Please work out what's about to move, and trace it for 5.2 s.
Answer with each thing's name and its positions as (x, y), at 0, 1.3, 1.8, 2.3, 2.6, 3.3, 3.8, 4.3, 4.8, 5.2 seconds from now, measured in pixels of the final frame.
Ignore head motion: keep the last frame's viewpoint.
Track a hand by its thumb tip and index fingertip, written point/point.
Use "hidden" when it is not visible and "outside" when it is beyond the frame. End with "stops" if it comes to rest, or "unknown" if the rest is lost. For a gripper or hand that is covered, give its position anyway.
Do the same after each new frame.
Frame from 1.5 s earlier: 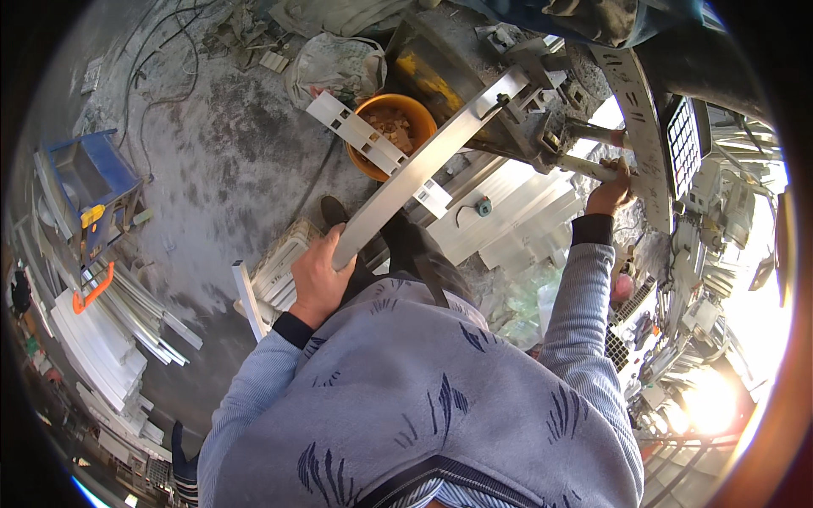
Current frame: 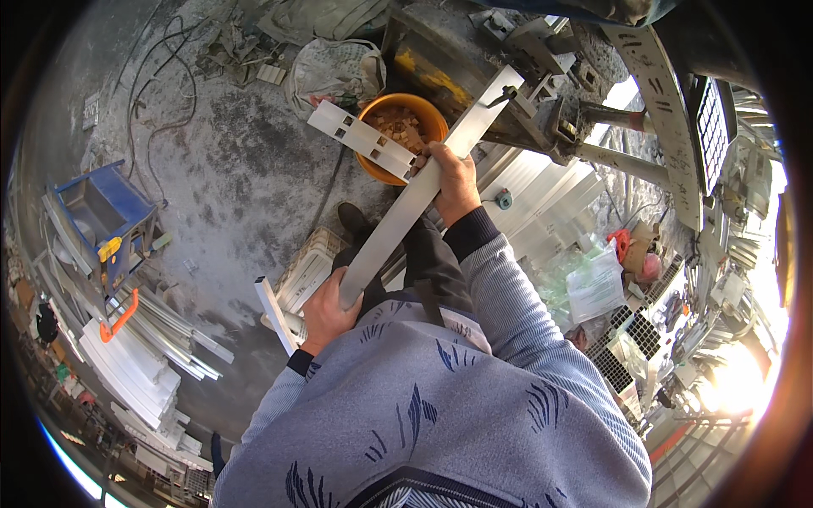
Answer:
silver square aluminum tube: (420, 190) (424, 177) (424, 176) (427, 172) (428, 169) (427, 168) (426, 169) (427, 165) (419, 153) (414, 150)
left hand: (361, 293)/(345, 268) (354, 289)/(338, 263) (354, 290)/(338, 265) (355, 289)/(338, 263) (354, 291)/(336, 264) (352, 289)/(334, 263) (352, 291)/(331, 264) (357, 283)/(339, 260) (349, 271)/(330, 249) (346, 269)/(329, 249)
right hand: (432, 147)/(435, 144) (471, 105)/(474, 98) (469, 105)/(473, 99) (471, 106)/(474, 100) (469, 106)/(474, 100) (466, 106)/(469, 103) (468, 107)/(471, 104) (461, 111)/(465, 108) (446, 111)/(456, 110) (441, 114)/(453, 113)

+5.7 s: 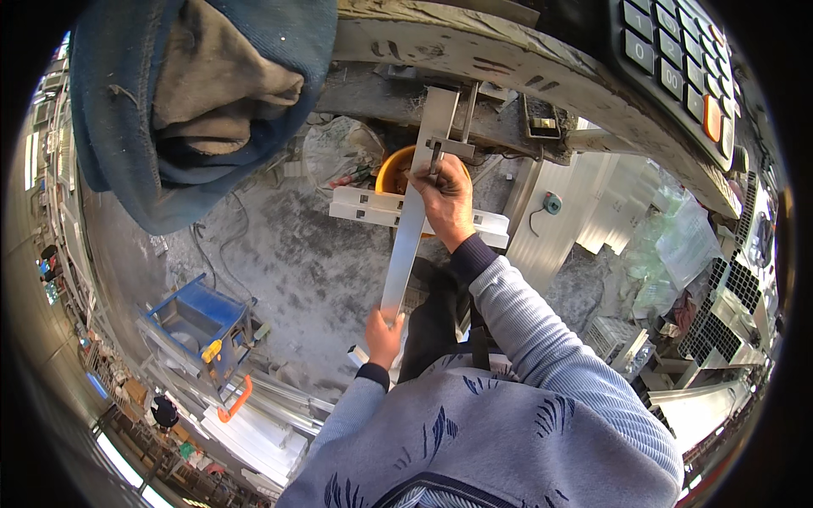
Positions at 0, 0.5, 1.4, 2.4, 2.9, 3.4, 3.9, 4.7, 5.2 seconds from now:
silver square aluminum tube: (413, 212) (386, 242) (390, 274) (424, 227) (428, 221) (426, 222) (424, 227) (421, 232) (427, 226)
left hand: (402, 318)/(385, 307) (391, 285)/(375, 273) (385, 279)/(370, 270) (410, 331)/(396, 317) (410, 336)/(397, 326) (407, 342)/(389, 332) (405, 357)/(383, 345) (396, 366)/(373, 355) (403, 364)/(382, 352)
right hand: (412, 180)/(418, 175) (395, 271)/(388, 272) (403, 306)/(391, 308) (433, 205)/(437, 190) (447, 176)/(455, 147) (440, 178)/(437, 159) (438, 182)/(436, 158) (436, 183)/(437, 161) (440, 182)/(440, 165)

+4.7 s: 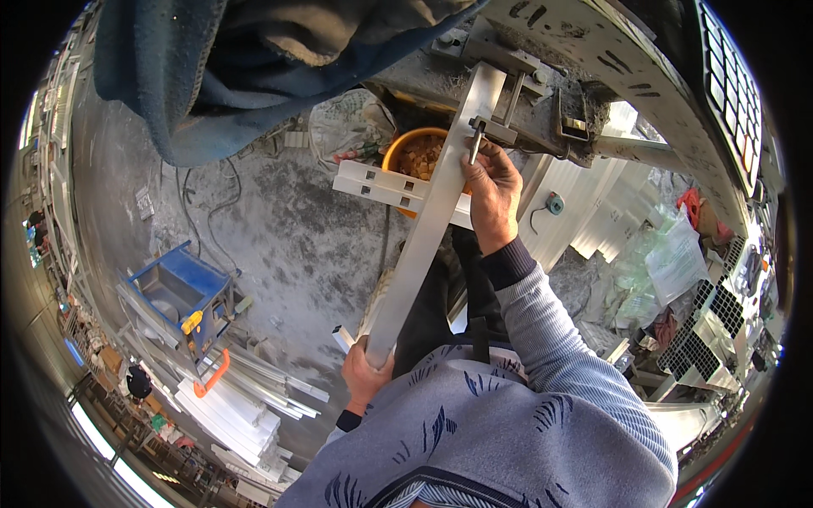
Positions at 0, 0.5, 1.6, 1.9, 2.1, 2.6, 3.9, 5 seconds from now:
silver square aluminum tube: (436, 213) (442, 208) (440, 209) (429, 207) (425, 202) (431, 206) (470, 154) (489, 104)
left hand: (392, 350)/(369, 337) (398, 348)/(377, 335) (403, 347)/(380, 336) (390, 344)/(369, 331) (384, 340)/(363, 326) (398, 337)/(376, 324) (442, 264)/(420, 247) (482, 162)/(466, 155)
right hand: (461, 165)/(464, 143) (466, 165)/(467, 147) (465, 164)/(465, 153) (456, 159)/(457, 148) (455, 154)/(457, 144) (453, 168)/(464, 140) (447, 232)/(444, 210) (491, 162)/(482, 156)

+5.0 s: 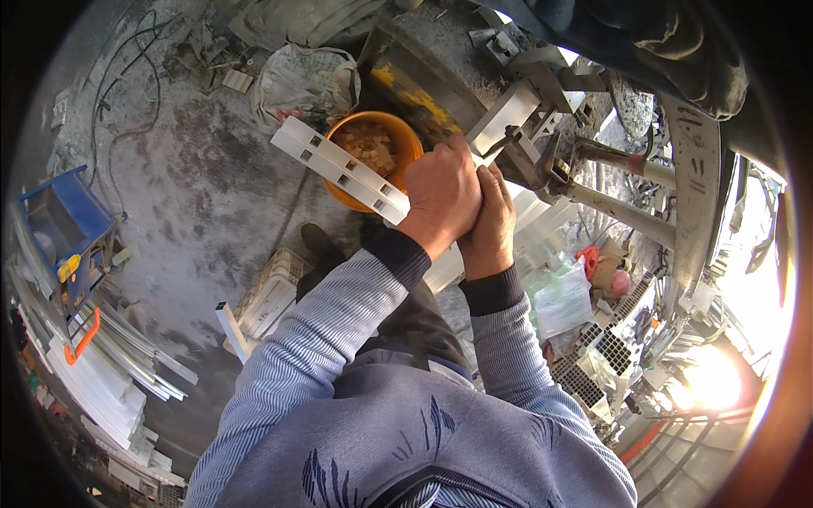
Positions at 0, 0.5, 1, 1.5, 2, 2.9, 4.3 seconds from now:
silver square aluminum tube: (503, 118) (507, 121) (505, 125) (507, 126) (502, 124) (485, 115) (484, 105)
left hand: (470, 167)/(455, 155) (466, 191)/(462, 145) (447, 180)/(457, 158) (451, 178)/(462, 159) (449, 189)/(446, 154) (451, 177)/(442, 144) (466, 157)/(445, 139)
right hand: (483, 171)/(473, 162) (482, 178)/(485, 154) (469, 185)/(484, 160) (475, 185)/(492, 165) (475, 201)/(503, 158) (532, 185)/(554, 158) (492, 124)/(468, 108)

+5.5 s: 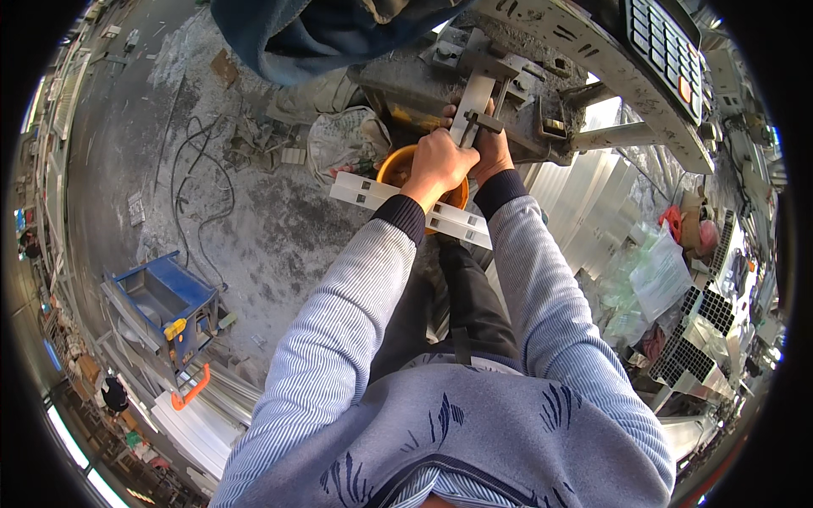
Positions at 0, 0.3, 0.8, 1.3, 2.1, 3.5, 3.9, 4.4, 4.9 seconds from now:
silver square aluminum tube: (473, 105) (457, 147) (456, 147) (458, 145) (462, 143) (466, 138) (467, 136) (460, 158) (446, 192)
left hand: (470, 149)/(455, 149) (441, 226)/(432, 209) (440, 228)/(425, 215) (446, 219)/(430, 207) (451, 218)/(434, 210) (458, 211)/(450, 193) (459, 209)/(450, 197) (435, 261)/(432, 241) (414, 307)/(408, 291)
right hand: (492, 97)/(456, 101) (461, 168)/(428, 175) (463, 166)/(425, 170) (520, 158)/(522, 144) (533, 162)/(547, 128) (457, 120)/(451, 126) (456, 120)/(453, 130) (434, 172)/(431, 180) (408, 232)/(408, 231)

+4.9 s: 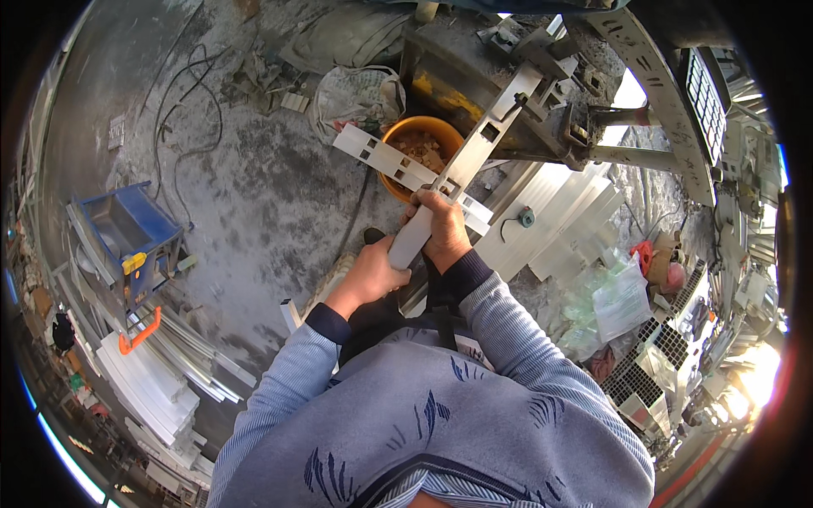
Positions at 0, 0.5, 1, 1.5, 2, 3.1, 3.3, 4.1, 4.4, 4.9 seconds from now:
silver square aluminum tube: (466, 164) (468, 161) (481, 143) (477, 144) (479, 144) (480, 158) (481, 154) (483, 155) (478, 163) (476, 163)
left hand: (407, 272)/(403, 255) (412, 267)/(407, 251) (435, 241)/(428, 219) (432, 244)/(429, 224) (435, 243)/(428, 225) (441, 238)/(434, 217) (439, 238)/(433, 217) (443, 239)/(437, 223) (438, 246)/(428, 229) (432, 254)/(425, 237)
right hand: (422, 193)/(420, 193) (426, 188)/(424, 189) (453, 155)/(443, 156) (564, 155)/(582, 139) (563, 158)/(579, 134) (490, 107)/(486, 111) (491, 107)/(486, 110) (496, 106)/(493, 109) (491, 115)/(483, 121) (484, 121)/(474, 132)

